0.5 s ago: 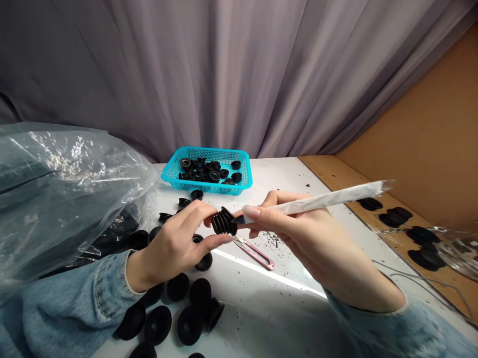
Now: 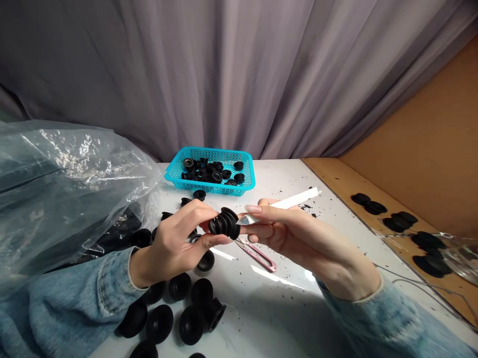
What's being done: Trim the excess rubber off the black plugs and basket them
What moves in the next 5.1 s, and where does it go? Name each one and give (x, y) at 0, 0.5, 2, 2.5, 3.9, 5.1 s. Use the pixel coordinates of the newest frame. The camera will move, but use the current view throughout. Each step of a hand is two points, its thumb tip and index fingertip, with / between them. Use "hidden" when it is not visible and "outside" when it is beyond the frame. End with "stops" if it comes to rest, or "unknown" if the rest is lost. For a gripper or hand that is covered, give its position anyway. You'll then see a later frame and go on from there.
white-handled craft knife: (280, 206) (282, 206) (300, 224) (298, 238) hidden (308, 270)
black ribbed rubber plug: (225, 224) (221, 223) (227, 263) (227, 258) hidden hidden
black ribbed rubber plug: hidden hidden hidden hidden (200, 214) (241, 258)
left hand: (229, 238)/(224, 225) (223, 230)/(219, 230) (236, 259)/(213, 264) (235, 251)/(218, 260) (205, 220)/(204, 216) (245, 274)/(242, 257)
right hand: (246, 211)/(257, 218) (246, 208)/(264, 227) (231, 238)/(262, 253) (228, 236)/(245, 255) unknown

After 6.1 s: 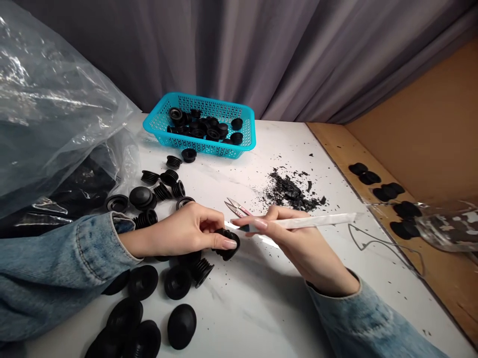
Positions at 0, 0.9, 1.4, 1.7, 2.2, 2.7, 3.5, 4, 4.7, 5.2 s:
white-handled craft knife: (299, 223) (302, 240) (318, 264) (303, 236) (305, 243) (300, 239) (318, 232) (296, 220) (281, 221) (326, 245)
black ribbed rubber plug: (228, 245) (222, 245) (223, 248) (223, 245) (223, 246) (221, 249) (229, 246) (230, 235) (230, 229) (234, 210)
left hand: (235, 244)/(209, 244) (234, 245)/(212, 246) (234, 246)/(211, 244) (235, 245)/(211, 243) (235, 245)/(214, 243) (234, 250)/(212, 248) (238, 248)/(207, 243) (238, 240)/(217, 242) (233, 229)/(220, 231) (238, 225)/(229, 202)
right hand: (252, 218)/(270, 236) (242, 232)/(253, 248) (247, 230)/(247, 240) (244, 227)/(258, 245) (243, 232)/(252, 246) (239, 232)/(253, 250) (253, 216)/(262, 232) (259, 217)/(269, 232) (253, 219)/(259, 223) (261, 220)/(269, 237)

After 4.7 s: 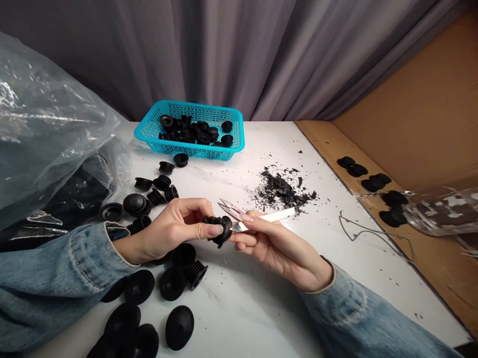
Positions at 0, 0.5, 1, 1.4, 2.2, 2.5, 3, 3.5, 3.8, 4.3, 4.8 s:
white-handled craft knife: (267, 219) (307, 238) (302, 246) (293, 231) (304, 252) (288, 226) (273, 219) (275, 216) (294, 233) (297, 239) (295, 260)
black ribbed rubber plug: (220, 230) (222, 211) (216, 208) (220, 215) (219, 222) (221, 221) (221, 220) (217, 228) (219, 231) (218, 233) (222, 242)
left hand: (222, 230)/(210, 232) (227, 225)/(219, 204) (221, 220)/(216, 199) (219, 225)/(227, 205) (219, 229)/(221, 216) (221, 230)/(225, 213) (223, 229)/(225, 214) (221, 225)/(217, 225) (223, 229)/(214, 230) (222, 230)/(213, 232) (224, 237)/(216, 240)
right hand: (241, 218)/(246, 222) (248, 219)/(256, 235) (241, 224)/(249, 240) (244, 216)/(247, 233) (241, 229)/(248, 242) (241, 219)/(250, 234) (244, 213)/(256, 228) (241, 216)/(250, 228) (239, 224)/(254, 241) (239, 227)/(249, 242) (239, 225)/(234, 233)

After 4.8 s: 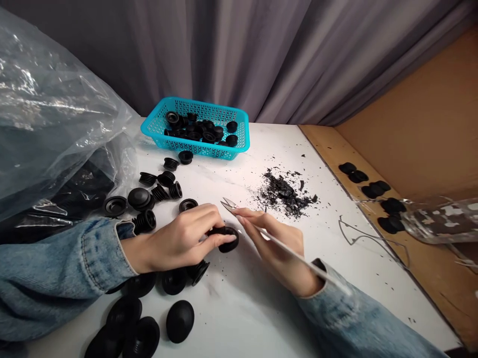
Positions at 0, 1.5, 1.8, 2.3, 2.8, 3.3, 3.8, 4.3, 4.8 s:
white-handled craft knife: (299, 259) (290, 202) (283, 129) (210, 179) (268, 196) (272, 191) (276, 194) (266, 191) (291, 197)
black ribbed rubber plug: (226, 239) (228, 197) (225, 132) hidden hidden hidden hidden hidden hidden
black ribbed rubber plug: (175, 190) (175, 190) (175, 190) (177, 195) (216, 213) (211, 212) (209, 218) (212, 215) (214, 202)
left hand: (229, 233)/(221, 236) (226, 209)/(229, 190) (227, 228)/(218, 238) (218, 253)/(188, 238) (213, 223)/(215, 204) (218, 228)/(211, 206) (219, 238)/(216, 210) (216, 228)/(213, 213) (214, 216)/(214, 190)
right hand: (244, 223)/(239, 230) (251, 196)/(266, 210) (237, 133)/(250, 144) (173, 191)/(188, 200) (225, 199)/(245, 215) (231, 191)/(255, 208) (227, 199)/(252, 214) (229, 198)/(253, 210) (231, 195)/(253, 215)

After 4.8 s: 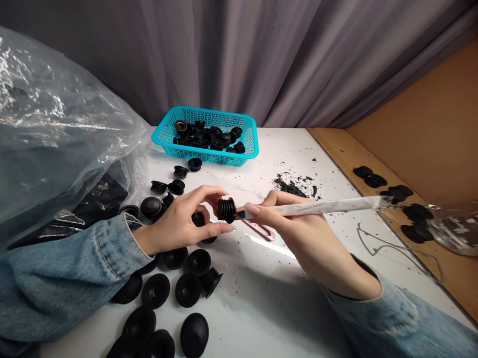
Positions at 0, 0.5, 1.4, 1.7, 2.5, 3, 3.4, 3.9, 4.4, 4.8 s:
white-handled craft knife: (312, 208) (279, 201) (296, 203) (299, 204) (278, 201) (287, 198) (331, 229) (264, 135) (204, 193) (291, 210)
black ribbed rubber plug: (226, 210) (225, 219) (227, 206) (230, 207) (229, 214) (226, 207) (224, 196) (207, 139) hidden hidden
black ribbed rubber plug: (169, 201) (169, 201) (169, 201) (169, 201) (169, 201) (169, 201) (169, 201) (169, 201) (174, 205) (219, 218)
left hand: (229, 225)/(227, 198) (229, 229)/(220, 218) (220, 217)/(228, 196) (224, 223)/(232, 198) (226, 221)/(229, 207) (227, 217)/(229, 200) (223, 206)/(224, 190) (220, 257)/(196, 265) (214, 273)/(188, 268) (216, 244)/(212, 211)
right hand: (247, 205)/(270, 225) (244, 205)/(265, 214) (246, 199)/(268, 221) (248, 198)/(267, 219) (247, 200)/(261, 206) (253, 189)/(253, 198) (248, 212)/(262, 230) (223, 143)/(235, 155) (168, 202)/(187, 211) (225, 208)/(246, 230)

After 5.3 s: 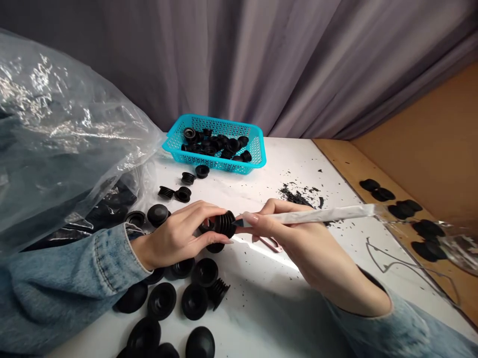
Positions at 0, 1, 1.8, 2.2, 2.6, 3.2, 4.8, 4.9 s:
white-handled craft knife: (306, 216) (299, 229) (297, 252) (278, 244) (283, 236) (272, 289) hidden hidden
black ribbed rubber plug: (225, 224) (223, 239) (225, 245) (225, 246) (225, 244) (222, 246) (231, 236) (232, 237)
left hand: (228, 239)/(229, 217) (229, 236)/(212, 237) (232, 244)/(213, 244) (229, 245)/(214, 246) (230, 245)/(212, 244) (229, 242)/(212, 243) (228, 259)/(229, 237) (229, 261)/(230, 238)
right hand: (245, 214)/(265, 234) (233, 224)/(253, 242) (232, 236)/(232, 245) (230, 231)/(228, 235) (228, 234)/(239, 246) (227, 243)/(219, 252) unknown

